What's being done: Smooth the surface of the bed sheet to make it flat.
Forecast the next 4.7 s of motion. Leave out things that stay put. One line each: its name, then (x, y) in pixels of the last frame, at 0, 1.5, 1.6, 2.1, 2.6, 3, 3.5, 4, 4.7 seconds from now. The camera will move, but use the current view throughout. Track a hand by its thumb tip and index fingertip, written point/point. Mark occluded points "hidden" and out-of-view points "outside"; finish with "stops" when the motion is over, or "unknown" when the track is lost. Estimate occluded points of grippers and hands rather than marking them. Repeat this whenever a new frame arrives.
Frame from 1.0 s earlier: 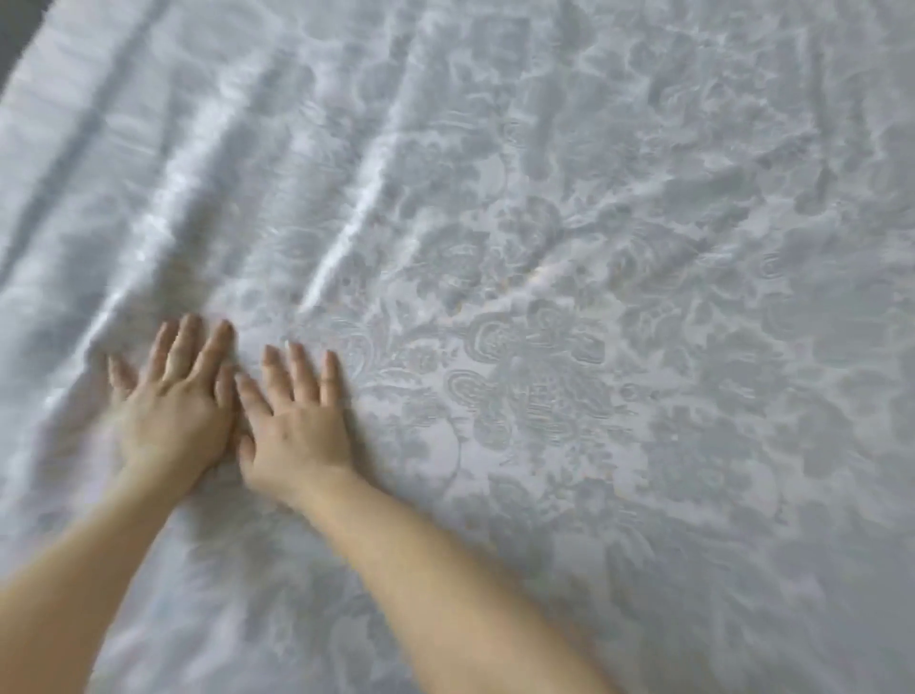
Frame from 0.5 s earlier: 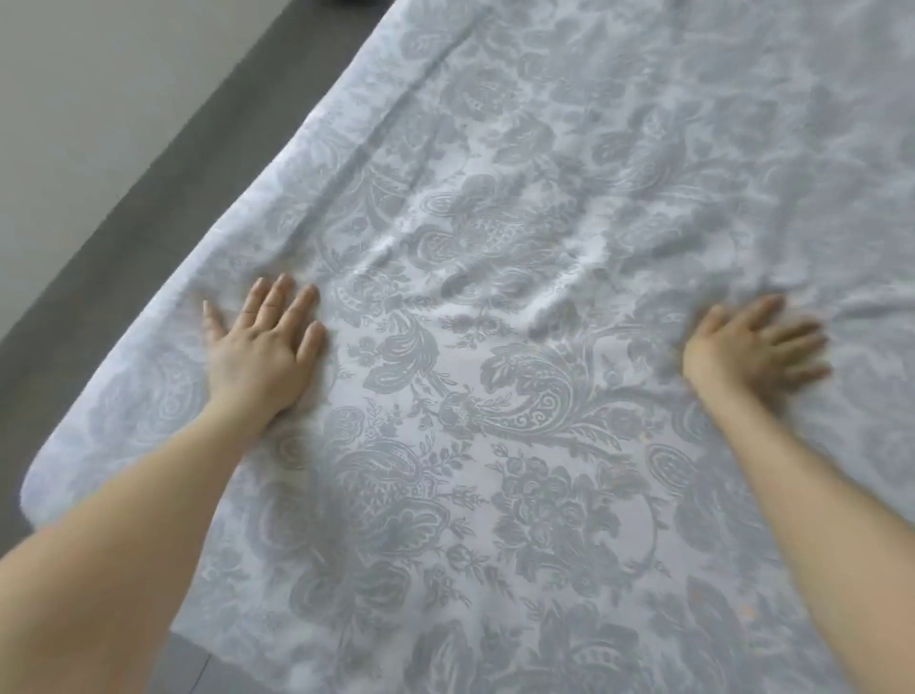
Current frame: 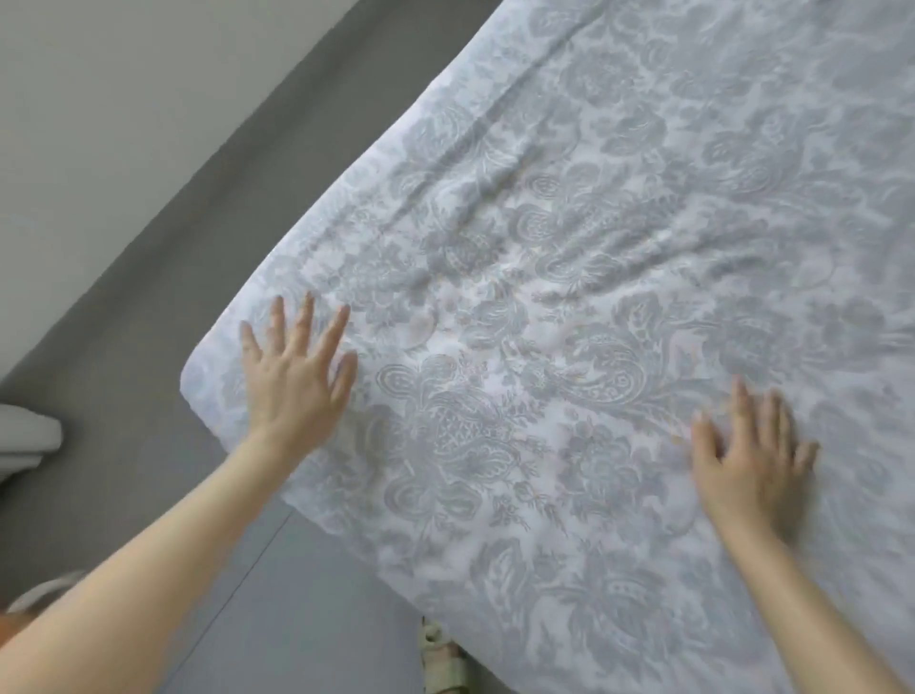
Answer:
grey floral bed sheet: (600, 329) (678, 126) (678, 126) (690, 22) outside outside outside outside outside
left hand: (348, 351)/(338, 310) outside outside (556, 22)/(599, 7) outside outside outside outside outside
right hand: (698, 409)/(730, 384) (436, 164)/(452, 171) (451, 151)/(475, 165) (570, 239)/(591, 284) (666, 49)/(713, 57) outside (907, 83)/outside outside outside

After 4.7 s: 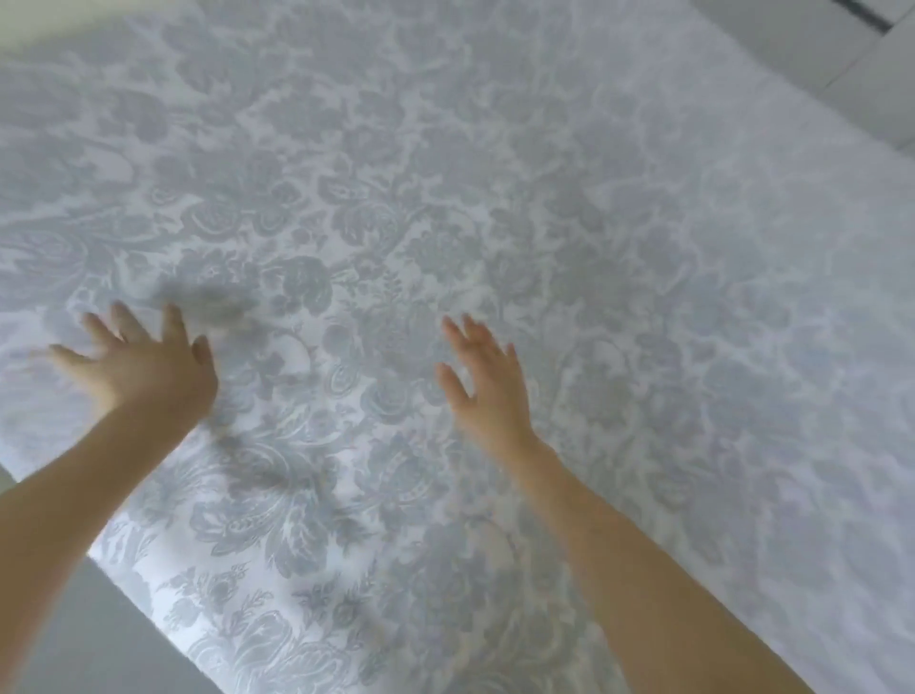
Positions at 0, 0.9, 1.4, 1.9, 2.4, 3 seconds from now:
grey floral bed sheet: (465, 343) (521, 328) (521, 328) (307, 228) (394, 328) (591, 499)
left hand: (199, 339)/(172, 303) (486, 511)/(464, 443) (284, 238)/(294, 205) (62, 204)/(81, 190) (199, 351)/(224, 323) (306, 662)/(336, 615)
right hand: (437, 363)/(444, 320) outside/(886, 598) (532, 324)/(566, 298) (67, 402)/(68, 361) (366, 516)/(421, 512) outside

